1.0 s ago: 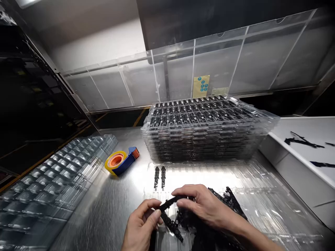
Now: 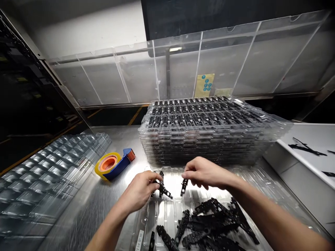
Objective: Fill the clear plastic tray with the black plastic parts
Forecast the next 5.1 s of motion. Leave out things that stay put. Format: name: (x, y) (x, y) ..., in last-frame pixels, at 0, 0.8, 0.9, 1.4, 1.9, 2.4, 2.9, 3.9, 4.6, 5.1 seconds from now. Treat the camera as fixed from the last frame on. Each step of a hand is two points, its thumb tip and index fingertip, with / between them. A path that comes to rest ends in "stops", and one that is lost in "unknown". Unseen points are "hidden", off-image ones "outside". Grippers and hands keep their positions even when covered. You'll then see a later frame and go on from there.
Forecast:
black plastic part: (164, 190) (170, 184) (169, 182) stops
black plastic part: (184, 185) (176, 181) stops
black plastic part: hidden hidden hidden hidden hidden (183, 208) (183, 184) (184, 180) stops
black plastic part: hidden hidden hidden (206, 208) (205, 200) (194, 187) (191, 185) (192, 181) stops
black plastic part: hidden hidden hidden hidden hidden hidden hidden hidden (221, 179) (205, 179)
left hand: (158, 183)/(163, 180) (167, 179)/(171, 178) (166, 179)/(169, 179) (164, 189)/(172, 188) (180, 224)/(187, 217) (177, 210)/(180, 208) (180, 177)/(181, 178) (158, 215)/(161, 213) (198, 212)/(204, 207) (199, 212)/(206, 216)
right hand: (181, 176)/(186, 182) (183, 187)/(181, 184) (196, 201)/(194, 195) (219, 213)/(218, 216) (212, 192)/(208, 195) (195, 180)/(190, 182) (194, 181)/(191, 181) (195, 187)/(191, 185) (223, 181)/(220, 182) (208, 185)/(205, 184)

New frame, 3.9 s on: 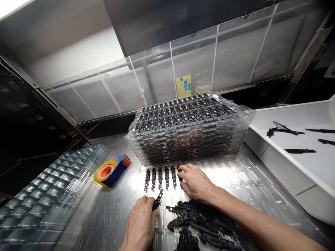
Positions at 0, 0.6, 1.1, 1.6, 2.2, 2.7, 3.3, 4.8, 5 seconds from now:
black plastic part: hidden (196, 170) (188, 172) (188, 174) (188, 174) hidden hidden (186, 170) (189, 171)
black plastic part: hidden hidden (191, 201) (192, 192) (194, 182) (201, 179) (195, 175) (198, 174) (198, 174)
black plastic part: hidden hidden hidden hidden (202, 165) (203, 172) (201, 170) (206, 173) (206, 173)
left hand: (151, 210)/(154, 209) (184, 203)/(190, 198) (183, 202)/(190, 205) unknown
right hand: (183, 181)/(180, 180) (199, 172)/(199, 173) (191, 177)/(190, 177) (199, 188)/(194, 185) (210, 166)/(205, 168) (209, 183)/(209, 185) (200, 197)/(199, 198) (211, 173)/(210, 173) (210, 173)/(211, 175)

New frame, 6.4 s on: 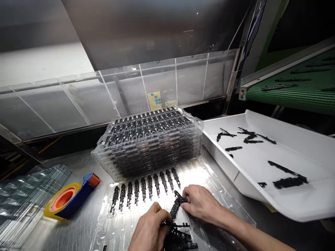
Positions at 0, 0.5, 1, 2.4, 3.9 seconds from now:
black plastic part: (180, 225) (180, 190) (188, 195) (198, 204) (183, 178)
black plastic part: (178, 197) (178, 173) (180, 175) (193, 182) (190, 175)
black plastic part: hidden hidden hidden (207, 176) (196, 173)
left hand: (162, 230)/(171, 227) (172, 179)/(170, 184) (182, 185)/(179, 181) (190, 194)/(191, 184) (175, 202)/(178, 197)
right hand: (186, 203)/(186, 202) (189, 173)/(194, 175) (184, 166)/(183, 166) (198, 176)/(197, 181) (208, 163)/(201, 166)

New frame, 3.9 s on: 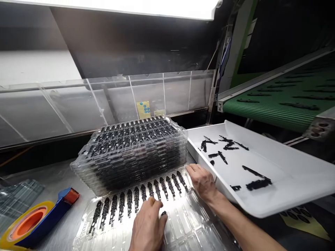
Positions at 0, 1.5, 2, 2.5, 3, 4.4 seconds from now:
black plastic part: (163, 214) (160, 223) outside outside outside outside
left hand: (161, 213)/(164, 207) (152, 236)/(155, 238) outside outside outside outside
right hand: (192, 170)/(186, 174) (188, 176)/(183, 174) outside outside (96, 250)/outside outside

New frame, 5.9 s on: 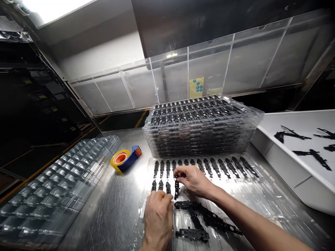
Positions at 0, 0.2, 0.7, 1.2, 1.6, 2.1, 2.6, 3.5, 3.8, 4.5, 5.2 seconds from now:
black plastic part: hidden hidden (178, 200) (189, 196) (192, 189) (197, 191) (191, 189) (193, 197) (192, 194) stops
black plastic part: hidden hidden hidden (182, 225) (184, 210) (180, 204) (177, 199) (178, 194) (181, 195) (188, 197) (185, 184)
black plastic part: hidden hidden hidden hidden hidden hidden hidden (199, 218) (199, 218) (223, 223) (222, 221)
left hand: (167, 201)/(172, 198) (176, 207)/(182, 204) (173, 200)/(174, 202) (187, 201)/(185, 201) (179, 196)/(186, 190) (185, 208)/(190, 212) (177, 202)/(180, 194) (171, 186)/(175, 187) (179, 187)/(184, 188) (191, 173)/(181, 182) (183, 189)/(183, 185)
right hand: (177, 179)/(174, 178) (178, 180)/(175, 176) (177, 182)/(175, 182) (194, 200)/(194, 201) (197, 181)/(196, 183) (201, 199)/(195, 194) (199, 210)/(198, 202) (205, 217)/(195, 207) (220, 221)/(207, 209) (240, 227)/(222, 213) (244, 219)/(230, 208)

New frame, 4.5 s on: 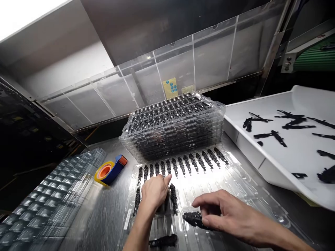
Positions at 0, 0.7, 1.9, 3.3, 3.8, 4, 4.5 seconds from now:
black plastic part: (167, 199) (165, 187) (162, 186) stops
black plastic part: (195, 219) (195, 216) (181, 196) (182, 192) (182, 193) (178, 191) (179, 191)
left hand: (169, 174)/(163, 185) (164, 191)/(165, 187) (162, 203)/(168, 197) (169, 198)/(174, 189) (168, 199)/(173, 191) (167, 200)/(173, 193) (165, 198)/(170, 192)
right hand: (205, 220)/(192, 210) (210, 211)/(200, 203) (180, 190)/(181, 191) (181, 192)/(177, 191) (182, 197)/(177, 192) (183, 201)/(176, 198) (180, 196)/(178, 193)

